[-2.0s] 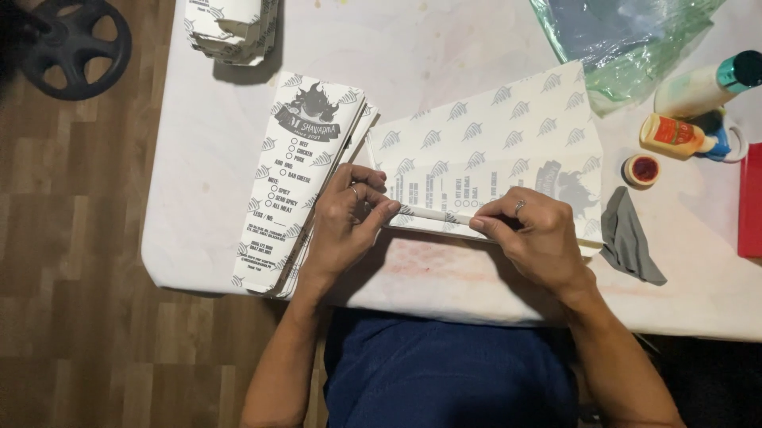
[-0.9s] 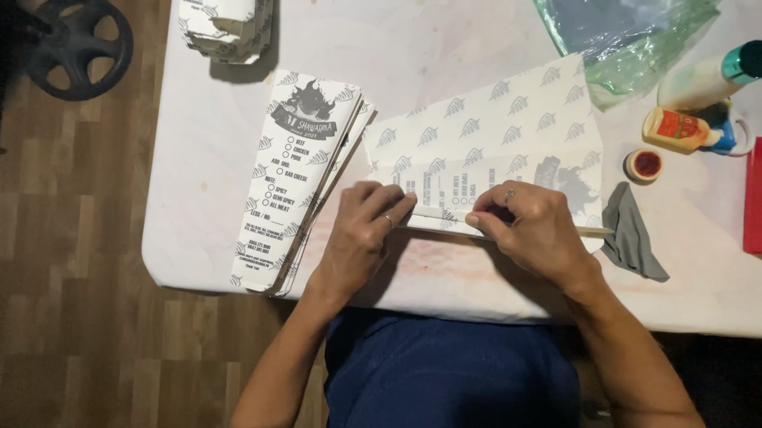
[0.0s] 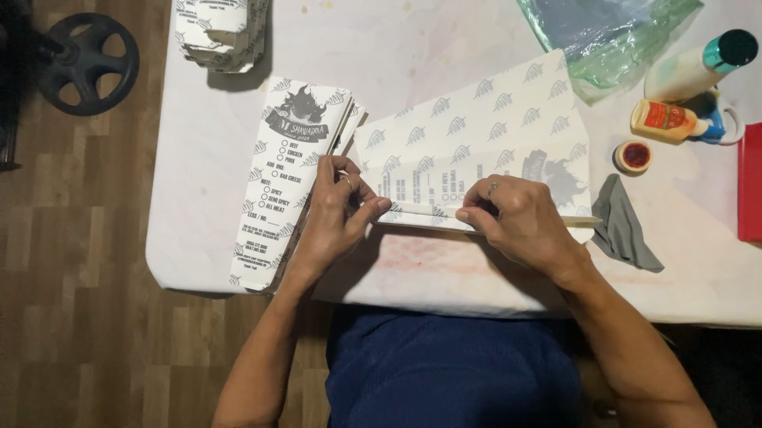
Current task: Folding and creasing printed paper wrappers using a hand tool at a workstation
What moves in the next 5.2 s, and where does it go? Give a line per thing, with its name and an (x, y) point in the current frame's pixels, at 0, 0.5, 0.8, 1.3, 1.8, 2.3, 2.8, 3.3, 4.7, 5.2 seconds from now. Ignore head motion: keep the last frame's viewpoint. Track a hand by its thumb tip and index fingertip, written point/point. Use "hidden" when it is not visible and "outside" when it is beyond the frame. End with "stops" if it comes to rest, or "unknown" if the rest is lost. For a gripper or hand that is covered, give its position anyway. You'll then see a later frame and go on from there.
small round jar with red top: (632, 157) (632, 157) (632, 157) (632, 157) (632, 157) (632, 157) (636, 153) hidden hidden (442, 216)
left hand: (390, 202)/(368, 206) (415, 222)/(416, 219) (405, 237)/(422, 210) (437, 261)/(448, 214) (449, 277)/(476, 216) (454, 276)/(474, 215) (446, 278)/(474, 215) (446, 273)/(474, 213) (447, 278)/(424, 193) (462, 225)/(446, 203)
right hand: (464, 209)/(468, 205) (464, 210)/(469, 207) (494, 216)/(500, 213) (493, 218)/(494, 206) (522, 219)/(534, 217) (546, 214)/(563, 214) (613, 155)/(642, 161) (551, 258)/(557, 233) (413, 226)/(415, 186) (478, 238)/(482, 220)

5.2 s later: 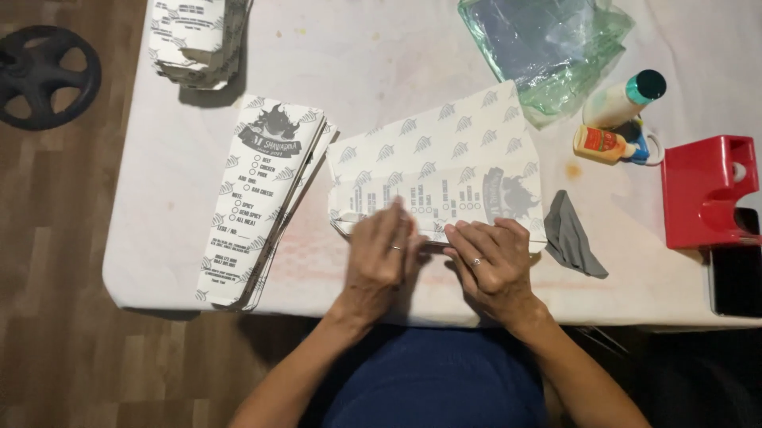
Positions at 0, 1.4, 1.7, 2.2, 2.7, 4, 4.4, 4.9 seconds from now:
printed paper shawarma wrapper: (441, 172) (440, 172) (439, 173) (436, 173) (432, 182) (435, 195) (441, 198) (442, 200)
small round jar with red top: (408, 227) (316, 234) stops
left hand: (427, 234)/(411, 215) (367, 250)/(359, 227) (411, 259)/(420, 237) (439, 252)/(423, 211) (434, 247)/(419, 213) (378, 206)/(384, 203) stops
right hand: (441, 247)/(445, 230) (451, 226)/(451, 228) (448, 225)/(449, 227) (442, 130)/(448, 127) (440, 110)/(447, 107) (460, 223)/(461, 222) (482, 225)/(484, 225) (490, 225)/(489, 220)

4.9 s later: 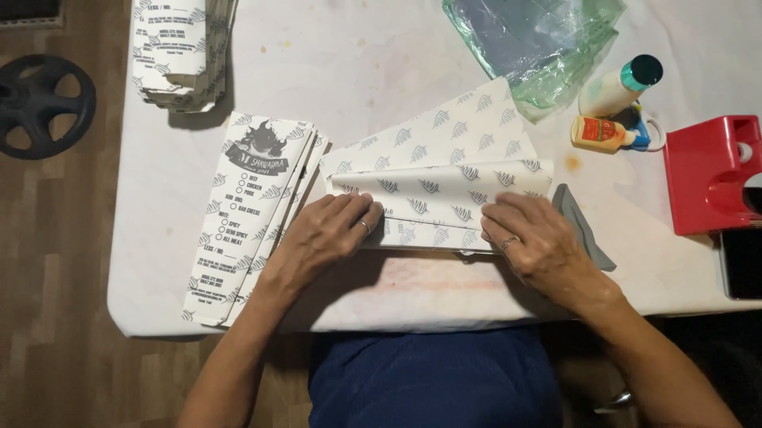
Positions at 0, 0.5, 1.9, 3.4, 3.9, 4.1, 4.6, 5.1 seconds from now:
printed paper shawarma wrapper: (438, 204) (437, 205) (438, 211) (440, 209) (420, 207) (425, 208) (434, 203) (433, 209)
left hand: (372, 215)/(376, 211) (365, 215)/(369, 211) (387, 227)/(396, 217) (419, 254)/(417, 246) (435, 272)/(429, 225) (435, 271)/(430, 233) (445, 277)/(439, 211) (437, 277)/(431, 237)
right hand: (489, 227)/(488, 222) (481, 226)/(489, 220) (510, 240)/(508, 237) (308, 260)/(297, 254) (386, 197)/(375, 190) (323, 188)/(316, 185) (516, 186)/(506, 167) (316, 189)/(312, 192)

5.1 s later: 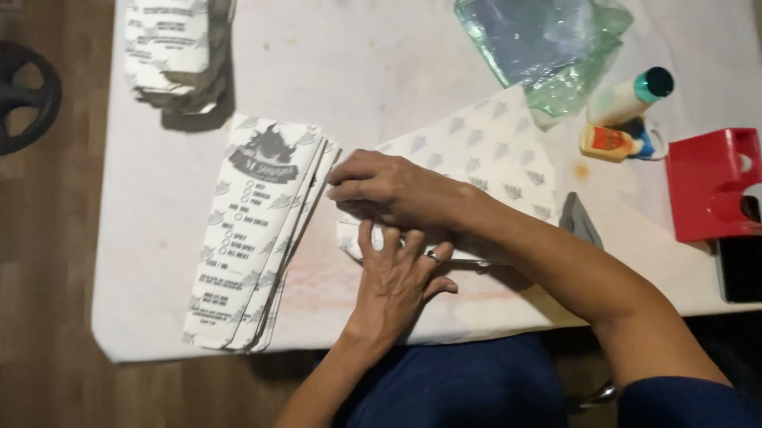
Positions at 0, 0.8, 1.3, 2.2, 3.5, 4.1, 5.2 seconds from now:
printed paper shawarma wrapper: (458, 220) (489, 207) (482, 213) (493, 230) (301, 250) stops
printed paper shawarma wrapper: (464, 149) (464, 149) (464, 149) (464, 149) (464, 149) (451, 186) (450, 185)
left hand: (457, 288)/(448, 247) (462, 284)/(451, 240) (465, 286)/(463, 225) (438, 211)/(445, 210) (320, 247)/(269, 212) (389, 253)/(392, 246) (397, 251)/(394, 249)
right hand: (336, 199)/(332, 203) (341, 214)/(338, 212) (537, 246)/(530, 232) (607, 211)/(612, 197) (476, 254)/(475, 249) (475, 254)/(475, 247) (478, 257)/(479, 245)

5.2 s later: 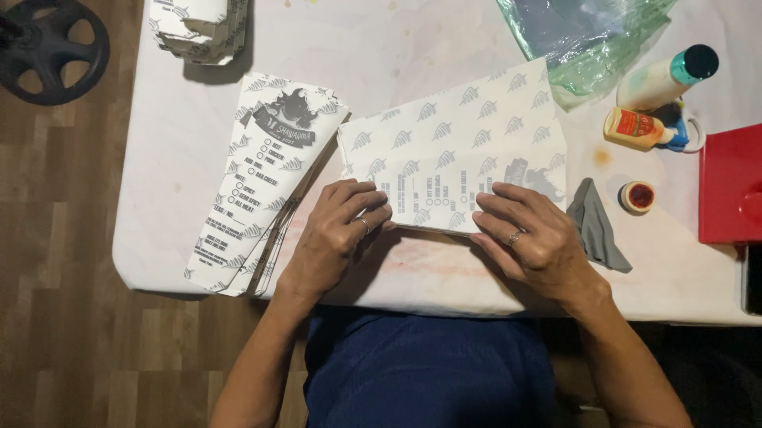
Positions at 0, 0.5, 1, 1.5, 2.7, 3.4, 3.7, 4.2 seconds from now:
right hand: (473, 232)/(477, 221) (480, 232)/(481, 226) (481, 230)/(481, 225) (480, 227)/(481, 226) (474, 230)/(485, 224) (479, 221)/(485, 224) (473, 224)/(483, 220) (457, 217)/(464, 219)

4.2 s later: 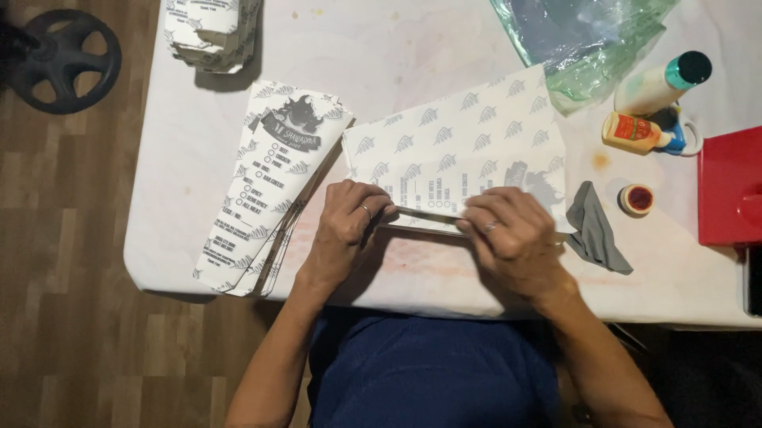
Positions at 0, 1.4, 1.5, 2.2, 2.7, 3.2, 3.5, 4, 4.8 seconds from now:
left hand: (395, 205)/(390, 208) (366, 201)/(357, 206) (366, 201)/(356, 209) (367, 202)/(355, 208) (387, 227)/(397, 212) (419, 260)/(423, 214) (426, 277)/(441, 217) stops
right hand: (460, 217)/(467, 220) (420, 211)/(424, 207) (421, 208)/(423, 204) (426, 208)/(427, 203) (438, 214)/(448, 209) (462, 219)/(467, 210) (471, 218)/(485, 213) (490, 218)/(496, 214) (516, 221)/(519, 222)

